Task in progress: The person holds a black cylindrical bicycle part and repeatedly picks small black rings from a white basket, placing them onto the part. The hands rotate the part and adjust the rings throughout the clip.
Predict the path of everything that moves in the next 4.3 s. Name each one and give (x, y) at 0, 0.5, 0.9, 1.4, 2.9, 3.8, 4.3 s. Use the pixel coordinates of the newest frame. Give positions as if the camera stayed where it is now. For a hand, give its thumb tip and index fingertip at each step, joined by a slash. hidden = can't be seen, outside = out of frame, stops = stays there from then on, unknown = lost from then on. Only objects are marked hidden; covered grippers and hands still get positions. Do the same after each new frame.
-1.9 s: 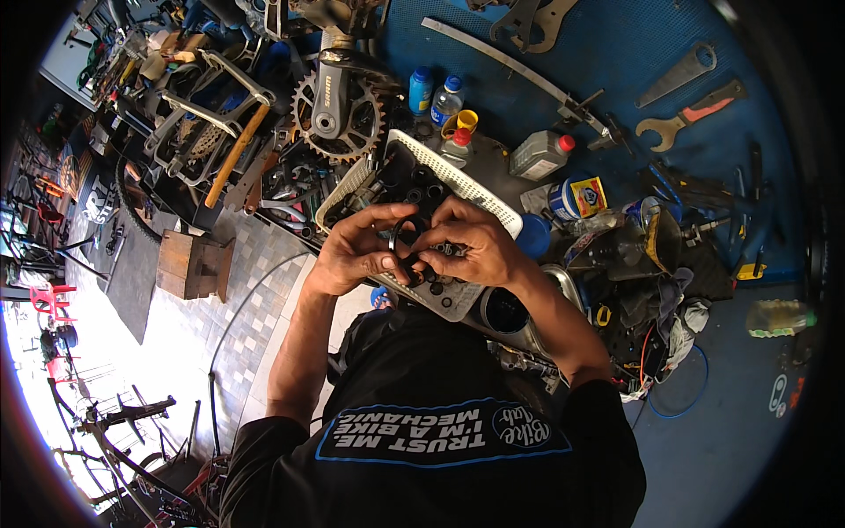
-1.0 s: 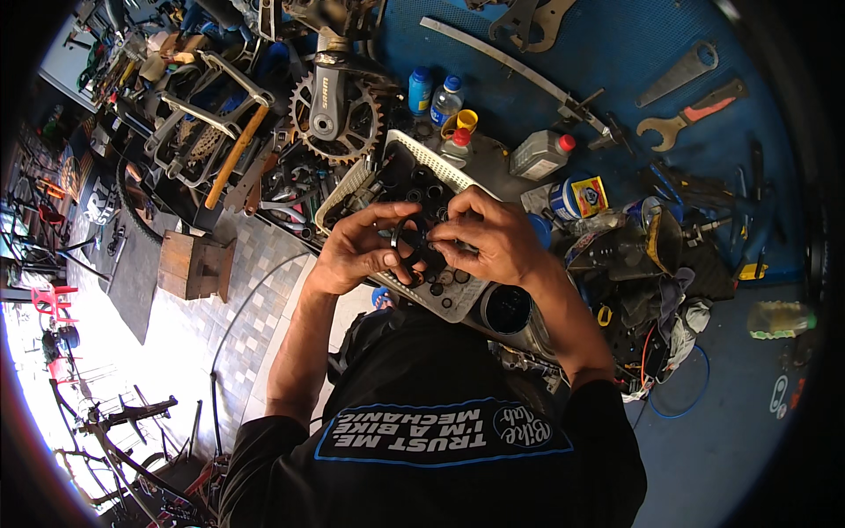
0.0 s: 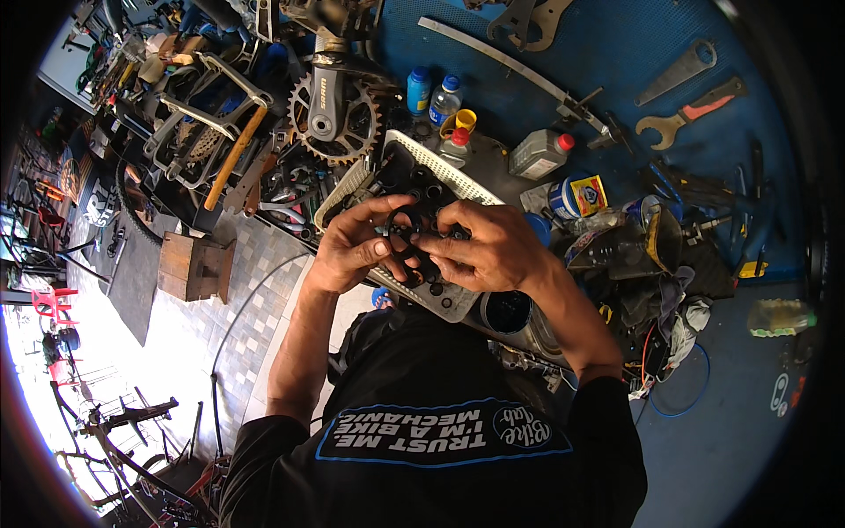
black cylindrical bicycle clamp: (405, 230) (388, 235) (386, 243) (390, 240) stops
left hand: (385, 244)/(405, 197) (372, 250)/(389, 205) (372, 256)/(385, 214) (376, 253)/(391, 210) stops
right hand: (439, 261)/(425, 245) (442, 257)/(438, 251) (441, 284)/(424, 275) (444, 260)/(436, 251) (450, 255)/(445, 254) (444, 266)/(436, 263) (434, 269)/(431, 245)

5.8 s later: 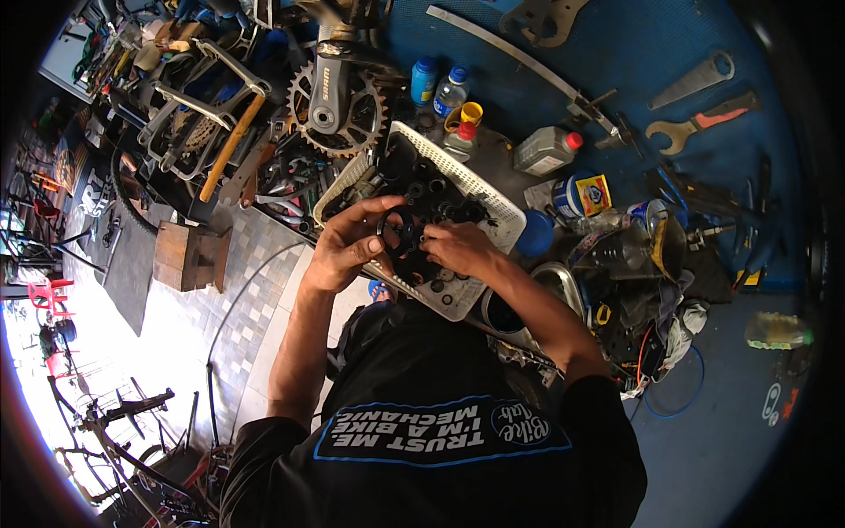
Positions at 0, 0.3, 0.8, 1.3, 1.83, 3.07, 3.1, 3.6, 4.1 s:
black cylindrical bicycle clamp: (397, 230) (398, 234) (397, 241) (397, 238) (403, 242) (399, 235) (399, 235) (388, 230) (376, 232)
left hand: (380, 243)/(398, 199) (381, 252)/(400, 201) (384, 267)/(402, 209) (384, 259)/(402, 211) (391, 266)/(410, 216) (377, 259)/(410, 209) (378, 258)/(410, 208) (366, 249)/(398, 199) (354, 250)/(386, 201)
right hand: (430, 258)/(426, 250) (431, 257)/(429, 251) (431, 261)/(431, 249) (438, 240)/(437, 231) (426, 258)/(422, 245) (429, 272)/(414, 250) (429, 272)/(413, 250) (441, 236)/(439, 216) (418, 259)/(424, 246)

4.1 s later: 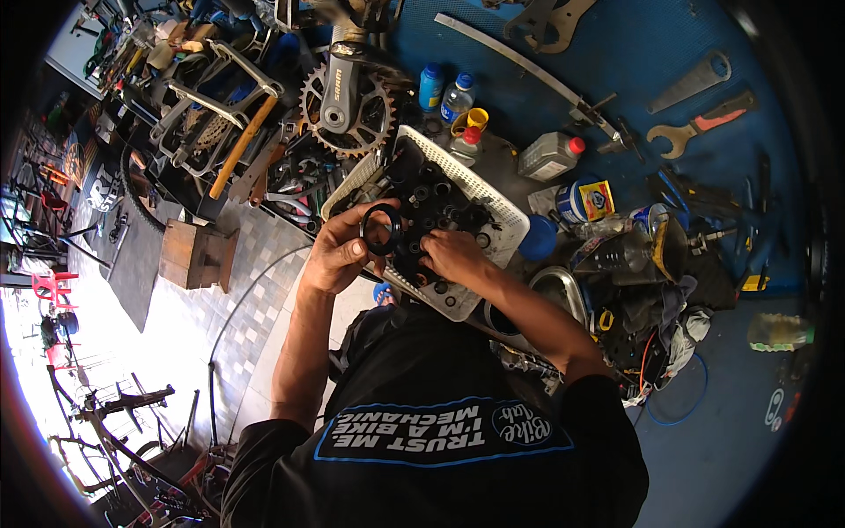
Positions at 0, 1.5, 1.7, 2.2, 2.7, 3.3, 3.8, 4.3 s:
black cylindrical bicycle clamp: (382, 230) (405, 228) (407, 229) (406, 226) (405, 223) (386, 220) (396, 226) (404, 224)
left hand: (359, 245)/(392, 201) (381, 228)/(412, 217) (382, 230)/(414, 219) (379, 226)/(413, 213) (378, 219)/(412, 208) (359, 223)/(392, 211) (373, 236)/(403, 208) (383, 233)/(411, 207)
right hand: (423, 261)/(428, 249) (426, 249)/(419, 242) (423, 256)/(414, 244) (425, 250)/(414, 238) (427, 237)/(418, 227) (425, 240)/(420, 237) (431, 222)/(434, 213) (423, 235)/(422, 225)

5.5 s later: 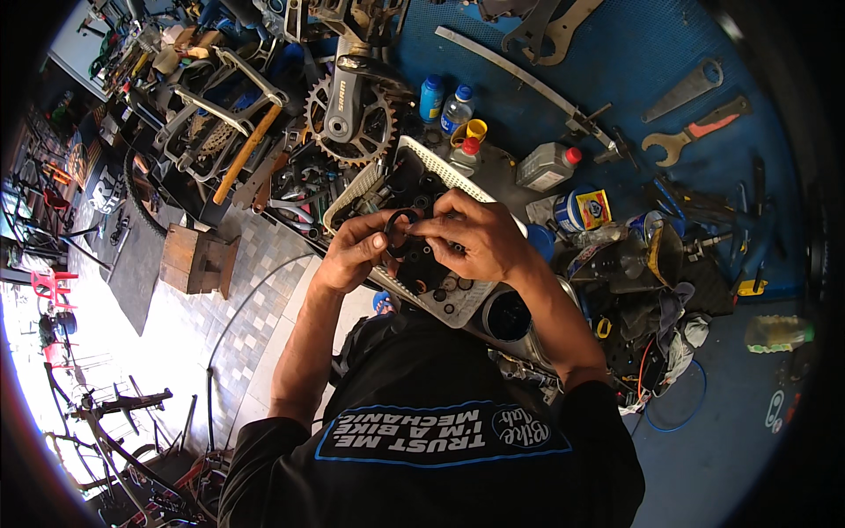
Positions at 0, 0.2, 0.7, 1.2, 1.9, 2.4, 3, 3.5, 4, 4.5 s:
black cylindrical bicycle clamp: (401, 231) (402, 230) (402, 231) (401, 231) (404, 233) (405, 231) (399, 226) (382, 230) stops
left hand: (380, 236)/(407, 218) (380, 234)/(407, 216) (380, 236)/(408, 218) (379, 235)/(408, 219) (381, 237)/(409, 218) (382, 232)/(410, 220) (375, 231)/(406, 214) (356, 233)/(380, 200) (357, 233)/(382, 202) (364, 233)/(386, 201)
right hand: (433, 242)/(416, 232) (436, 242)/(419, 231) (429, 248)/(415, 240) (433, 245)/(420, 233) (434, 247)/(417, 235) (438, 250)/(413, 237) (438, 250)/(414, 228) (425, 265)/(432, 256) (431, 260)/(433, 251) (432, 263)/(438, 247)

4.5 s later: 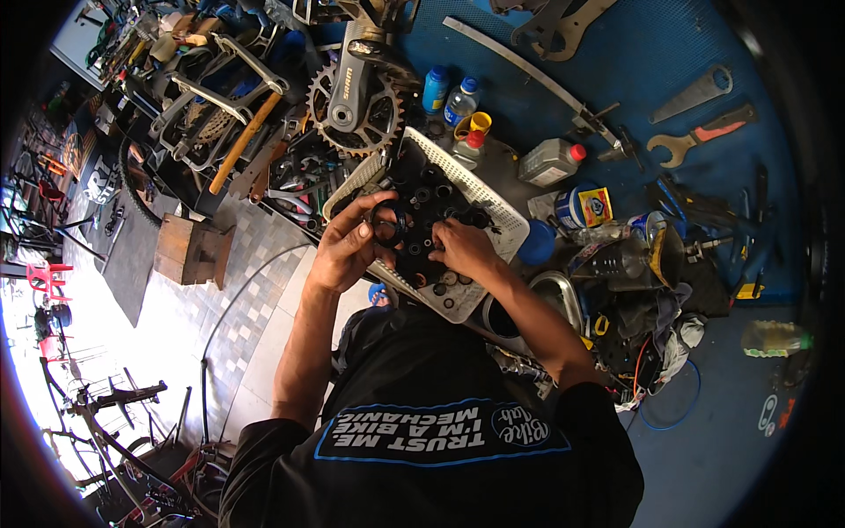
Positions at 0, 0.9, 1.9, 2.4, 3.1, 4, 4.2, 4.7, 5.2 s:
black cylindrical bicycle clamp: (387, 223) (395, 223) (398, 230) stops
left hand: (366, 226)/(388, 194) (375, 229)/(397, 197) (382, 244)/(403, 202) (385, 242)/(404, 202) (381, 245)/(413, 217) (380, 236)/(414, 224) (377, 234)/(413, 224) (376, 227)/(410, 221) (373, 225)/(409, 220)
right hand: (432, 257)/(438, 241) (434, 260)/(433, 255) (443, 249)/(446, 243) (447, 262)/(447, 259) (438, 241)/(442, 231) (427, 256)/(418, 243) (430, 253)/(421, 241) (436, 251)/(433, 242) (437, 243)/(429, 234)

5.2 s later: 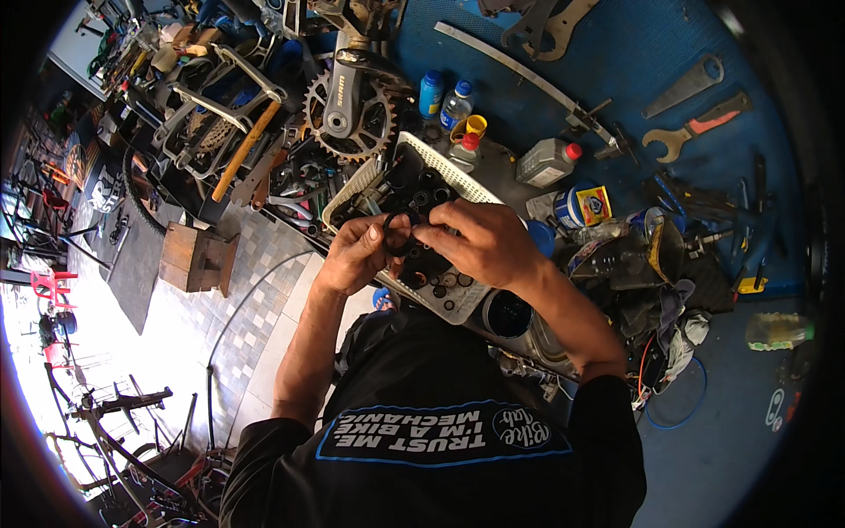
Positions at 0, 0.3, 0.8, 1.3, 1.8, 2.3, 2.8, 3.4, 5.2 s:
black cylindrical bicycle clamp: (400, 232) (401, 233) (406, 229) (396, 217) (386, 213) (377, 217) (384, 220) (402, 225) (397, 218)
left hand: (370, 228)/(405, 223) (371, 229)/(408, 224) (381, 216)/(412, 219) (366, 200)/(405, 207) (352, 199)/(389, 206) (350, 209)/(383, 210) (359, 220)/(388, 212) (384, 221)/(413, 216) (378, 221)/(397, 208)
right hand: (432, 244)/(425, 236) (430, 245)/(424, 237) (436, 249)/(436, 241) (437, 238)/(429, 225) (442, 214)/(440, 201) (424, 222)/(421, 205) (427, 213)/(431, 199) (425, 241)/(405, 214) (444, 244)/(418, 229)

